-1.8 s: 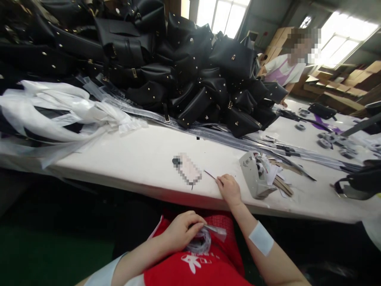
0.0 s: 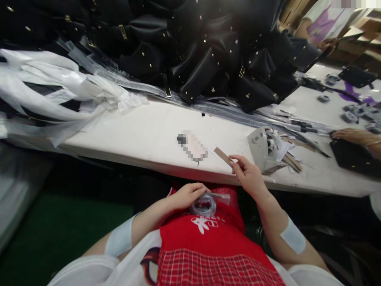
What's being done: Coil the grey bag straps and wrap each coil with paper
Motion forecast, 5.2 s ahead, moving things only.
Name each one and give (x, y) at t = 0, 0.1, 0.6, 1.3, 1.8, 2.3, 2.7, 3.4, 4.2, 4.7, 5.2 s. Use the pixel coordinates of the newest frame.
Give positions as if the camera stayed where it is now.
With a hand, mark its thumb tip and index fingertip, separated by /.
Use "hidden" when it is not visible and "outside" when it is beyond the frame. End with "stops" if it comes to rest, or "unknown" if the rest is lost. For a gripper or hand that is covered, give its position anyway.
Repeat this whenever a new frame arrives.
grey plastic-sleeved bag strap: (204, 205) (205, 203) (203, 203) (204, 201) (208, 209) (209, 207) (210, 205) (207, 205) (213, 187) (220, 182) (220, 178)
white and brown paper strip: (224, 157) (227, 164) (232, 190) (211, 210) (215, 196) (216, 198) (214, 197) (210, 201) (213, 185) (218, 183) (221, 179)
left hand: (207, 190)/(210, 195) (207, 189)/(209, 195) (207, 189)/(208, 194) (207, 189)/(210, 194) (214, 200)/(213, 203) (215, 202)/(213, 205) (212, 201)/(210, 198) (216, 209)/(214, 202) (215, 186)/(212, 183) (221, 182)/(217, 178) (221, 185)/(222, 174)
right hand: (233, 164)/(229, 160) (231, 174)/(226, 166) (227, 195)/(221, 198) (211, 208)/(207, 207) (214, 192)/(218, 197) (214, 196)/(216, 197) (217, 193)/(215, 194) (218, 206)/(210, 201) (281, 155)/(274, 160) (279, 173)/(275, 178) (226, 184)/(224, 190)

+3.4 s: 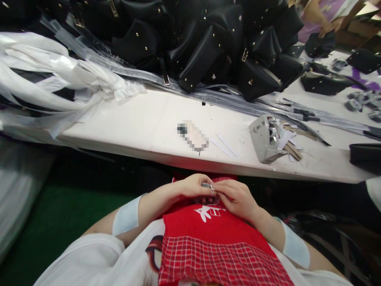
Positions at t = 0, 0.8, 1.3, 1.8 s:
grey plastic-sleeved bag strap: (209, 191) (215, 175) (221, 169) (222, 166)
white and brown paper strip: (212, 188) (214, 173) (220, 170) (223, 167)
left hand: (218, 194)/(215, 189) (217, 173)/(213, 170) (223, 169)/(219, 166) (222, 172)/(223, 162)
right hand: (220, 192)/(211, 187) (283, 143)/(276, 148) (280, 160)/(276, 166) (228, 171)/(225, 177)

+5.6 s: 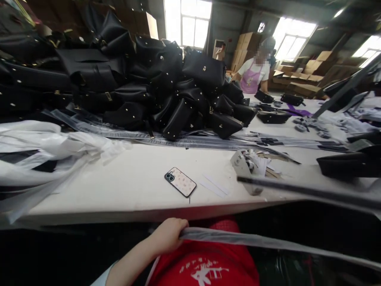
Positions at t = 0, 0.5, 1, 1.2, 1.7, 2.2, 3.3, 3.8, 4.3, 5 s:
grey plastic-sleeved bag strap: (244, 239) (226, 259) (219, 234) (223, 229) (218, 235) (213, 229) (204, 202) (222, 215) (226, 216) (225, 206)
left hand: (184, 239)/(185, 237) (193, 254)/(184, 264) (217, 244)/(206, 257) (216, 238)/(207, 257) (218, 232)/(217, 260) (216, 228)/(211, 249) (209, 200)/(214, 194) (216, 193)/(233, 224) (217, 198)/(223, 230) (227, 217)/(215, 219)

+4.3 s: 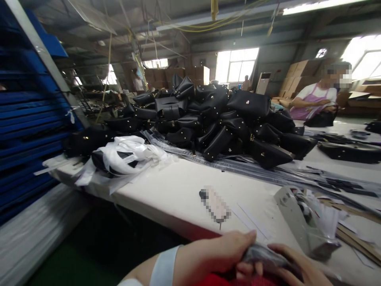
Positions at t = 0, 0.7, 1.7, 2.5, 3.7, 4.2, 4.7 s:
grey plastic-sleeved bag strap: (263, 257) (263, 243) (252, 230) (243, 221) outside outside outside
white and brown paper strip: (243, 222) (243, 222) hidden hidden (242, 215) (251, 212) (254, 256)
left hand: (253, 227)/(257, 268) (265, 257)/(248, 254) (262, 244)/(246, 238) (239, 205)/(246, 215) (241, 276)/outside (240, 269)/(243, 280) (238, 256)/(244, 275)
right hand: (274, 264)/(267, 247) (287, 255)/(281, 259) (265, 242)/(266, 256) (247, 227)/(236, 227) (246, 234)/(246, 233) (257, 217)/(253, 211) (268, 280)/(256, 248)

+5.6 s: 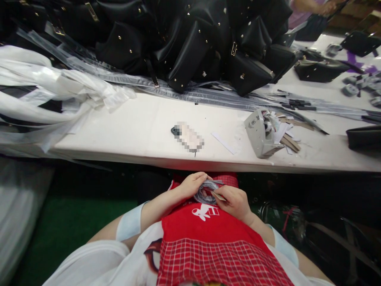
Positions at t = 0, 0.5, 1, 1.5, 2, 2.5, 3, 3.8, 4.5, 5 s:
grey plastic-sleeved bag strap: (208, 191) (212, 197) (212, 198) (214, 197) (214, 193) (213, 182) (215, 178) (223, 164) (216, 165) (255, 143)
white and brown paper strip: (219, 196) (219, 187) (217, 186) (220, 186) (218, 190) (218, 178) (216, 174) (224, 164) (216, 165) hidden
left hand: (210, 175)/(212, 182) (220, 192)/(214, 193) (218, 186)/(213, 189) (219, 188)/(213, 184) (221, 197)/(215, 186) (220, 180)/(222, 175) (218, 176)/(219, 171) (225, 168)/(223, 160) (217, 168)/(219, 161) unknown
right hand: (215, 195)/(214, 196) (221, 176)/(222, 185) (218, 182)/(217, 186) (225, 183)/(218, 188) (218, 187)/(219, 189) (232, 185)/(223, 173) (279, 137)/(272, 142) (234, 168)/(232, 172) (215, 166)/(213, 169) (268, 138)/(262, 140)

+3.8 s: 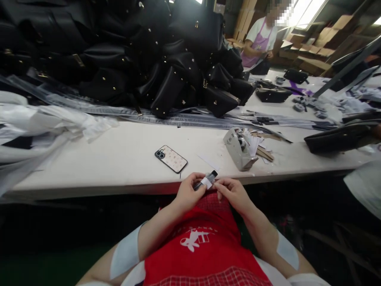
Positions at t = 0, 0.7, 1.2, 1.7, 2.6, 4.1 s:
grey plastic-sleeved bag strap: (206, 182) (199, 184) (230, 159) hidden hidden hidden
grey plastic-sleeved bag strap: hidden hidden hidden hidden (184, 130) (209, 216)
white and brown paper strip: (207, 183) (199, 185) hidden hidden hidden hidden
right hand: (216, 185)/(215, 190) (197, 186)/(197, 189) (239, 154)/(236, 155) (213, 167)/(212, 168) (209, 171)/(210, 174) (234, 194)/(229, 189)

